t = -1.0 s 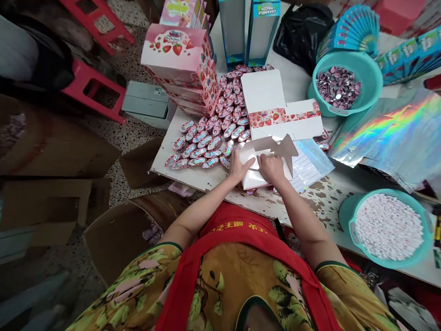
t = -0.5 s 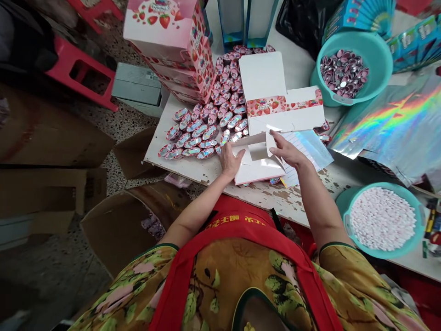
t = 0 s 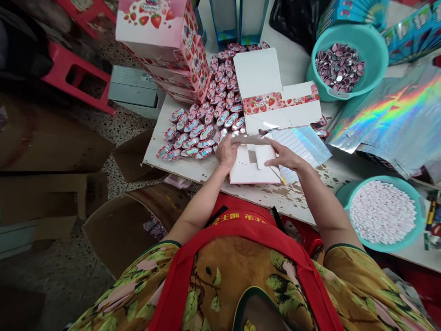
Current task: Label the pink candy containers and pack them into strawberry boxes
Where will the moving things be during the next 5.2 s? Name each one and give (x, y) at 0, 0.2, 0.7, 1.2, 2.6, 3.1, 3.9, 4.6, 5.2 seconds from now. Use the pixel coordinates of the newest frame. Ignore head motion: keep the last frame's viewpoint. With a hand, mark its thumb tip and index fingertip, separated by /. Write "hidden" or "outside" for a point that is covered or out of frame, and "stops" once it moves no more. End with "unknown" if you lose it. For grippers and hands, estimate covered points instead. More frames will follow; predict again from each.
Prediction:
pink strawberry box: (254, 162) (253, 162) (251, 162) (250, 164) (249, 165) (261, 182) (255, 141) stops
bunch of pink candy containers: (176, 154) (176, 154) (176, 154) (176, 154) (176, 154) (176, 154) (176, 154) (181, 152) (230, 139)
bunch of pink candy containers: hidden hidden hidden hidden hidden hidden (206, 149) (202, 152) (251, 157)
left hand: (237, 143)/(235, 140) (242, 147)/(247, 142) (248, 162)/(249, 141) (248, 163)/(248, 142) (261, 165)/(261, 140) (256, 195)/(257, 183) (184, 161)/(163, 145) (177, 156)/(167, 145) (227, 143)/(231, 123)
right hand: (264, 164)/(263, 137) (262, 156)/(265, 139) (257, 163)/(260, 161) (244, 176)/(250, 165) unknown

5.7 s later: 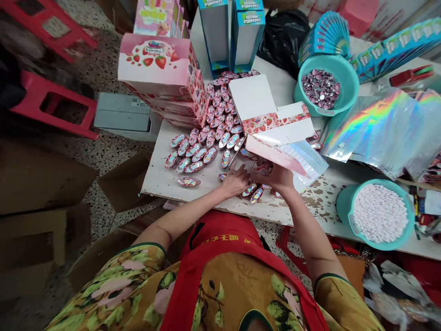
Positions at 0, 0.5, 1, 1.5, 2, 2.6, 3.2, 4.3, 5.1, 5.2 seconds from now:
pink strawberry box: (269, 162) (269, 162) (269, 162) (269, 162) (269, 162) (269, 162) (269, 162) (258, 161) (246, 160) (246, 162)
bunch of pink candy containers: (265, 168) (262, 156) (268, 158) stops
bunch of pink candy containers: (188, 182) (188, 182) (211, 183) (221, 183) (212, 183) (244, 165) (245, 165) (246, 163) (236, 167) (236, 167)
bunch of pink candy containers: (253, 192) (253, 192) (249, 191) (243, 194) (240, 199) (263, 200) (269, 176) (268, 180) stops
left hand: (248, 182)/(249, 174) (230, 184)/(234, 180) (202, 184)/(206, 180) (221, 188)/(220, 175) (219, 187)/(217, 172) (247, 175)/(258, 167) (247, 175)/(253, 162) (254, 178)/(266, 166) (233, 161)/(225, 142) (236, 174)/(229, 151)
right hand: (254, 172)/(268, 155) (267, 165)/(274, 153) (253, 197)/(250, 194) (244, 199)/(243, 188) (235, 202)/(240, 188) (247, 202)/(258, 185) (257, 177)/(269, 162) (271, 174)/(288, 159) (258, 171)/(271, 152) (249, 181)/(271, 156)

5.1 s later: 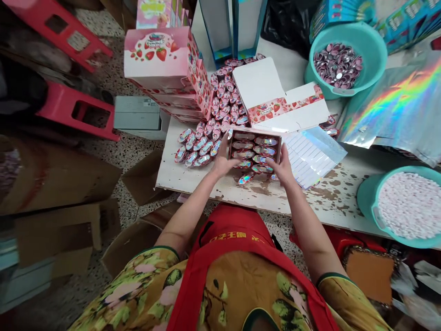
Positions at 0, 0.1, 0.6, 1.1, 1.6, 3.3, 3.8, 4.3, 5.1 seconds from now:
pink strawberry box: (254, 152) (254, 154) (255, 150) (229, 165) (211, 190) (213, 176) (214, 177) (215, 187) (212, 182)
left hand: (239, 152)/(231, 134) (244, 166)/(236, 143) (240, 149)/(231, 135) (204, 164)/(203, 154) (193, 187)/(192, 180) (208, 184)/(195, 173) (197, 177)/(192, 166) (209, 197)/(211, 184) (222, 196)/(227, 185)
right hand: (266, 161)/(281, 141) (257, 172)/(280, 146) (257, 169)/(281, 150) (238, 193)/(253, 161) (222, 200)/(231, 180) (220, 184)/(221, 171) (225, 169)/(228, 157) unknown

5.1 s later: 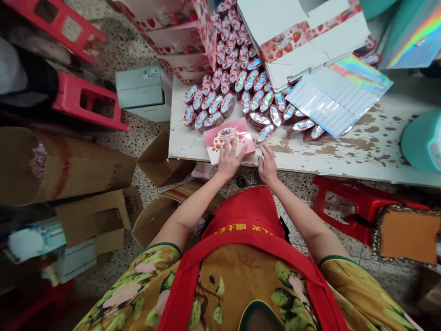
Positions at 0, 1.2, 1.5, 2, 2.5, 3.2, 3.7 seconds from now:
left hand: (241, 156)/(246, 144) (217, 164)/(214, 161) (216, 163)/(214, 165) (219, 164)/(218, 163) (219, 166)/(211, 158) (235, 159)/(240, 147) (235, 157)/(227, 144)
right hand: (256, 157)/(255, 145) (253, 155)/(253, 143) (252, 154)/(253, 142) (253, 152)/(256, 138) (254, 153)/(255, 140) (250, 153)/(254, 144) (249, 143)/(249, 141)

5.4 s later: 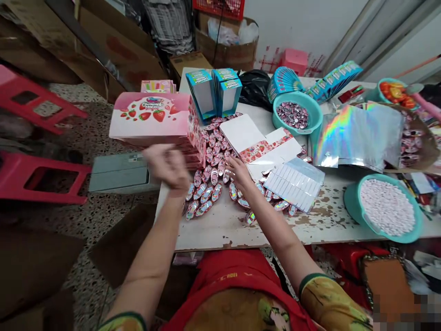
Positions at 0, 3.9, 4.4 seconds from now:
pink strawberry box: (259, 148) (187, 258) (206, 256)
left hand: (192, 144)/(192, 139) (218, 268)/(218, 287) (221, 312)/(222, 305)

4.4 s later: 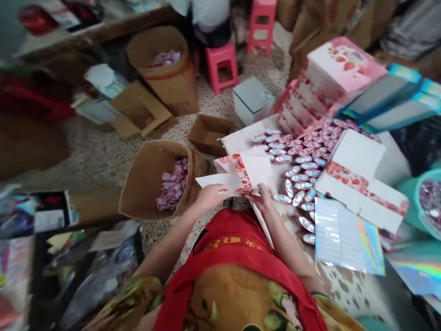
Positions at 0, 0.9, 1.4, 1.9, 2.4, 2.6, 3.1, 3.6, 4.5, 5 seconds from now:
pink strawberry box: (239, 175) (242, 184) (233, 174) (246, 180) (250, 179) (251, 176) (251, 168) (249, 167) (247, 171) (222, 172)
left hand: (232, 191)/(232, 192) (244, 188)/(245, 172) (223, 163)/(226, 161) (248, 154)/(250, 154) (262, 161)/(262, 161) (259, 159)/(257, 160) (236, 172)/(238, 163) (238, 164)/(235, 163) (239, 161)/(239, 161) (203, 181)/(192, 167)
right hand: (257, 184)/(261, 185) (260, 208)/(264, 204) (240, 205)/(242, 195) (266, 201)/(262, 187) (245, 184)/(252, 191) (242, 173)/(247, 181) (242, 169)/(245, 167) (270, 154)/(271, 149) (253, 171)/(257, 156) unknown

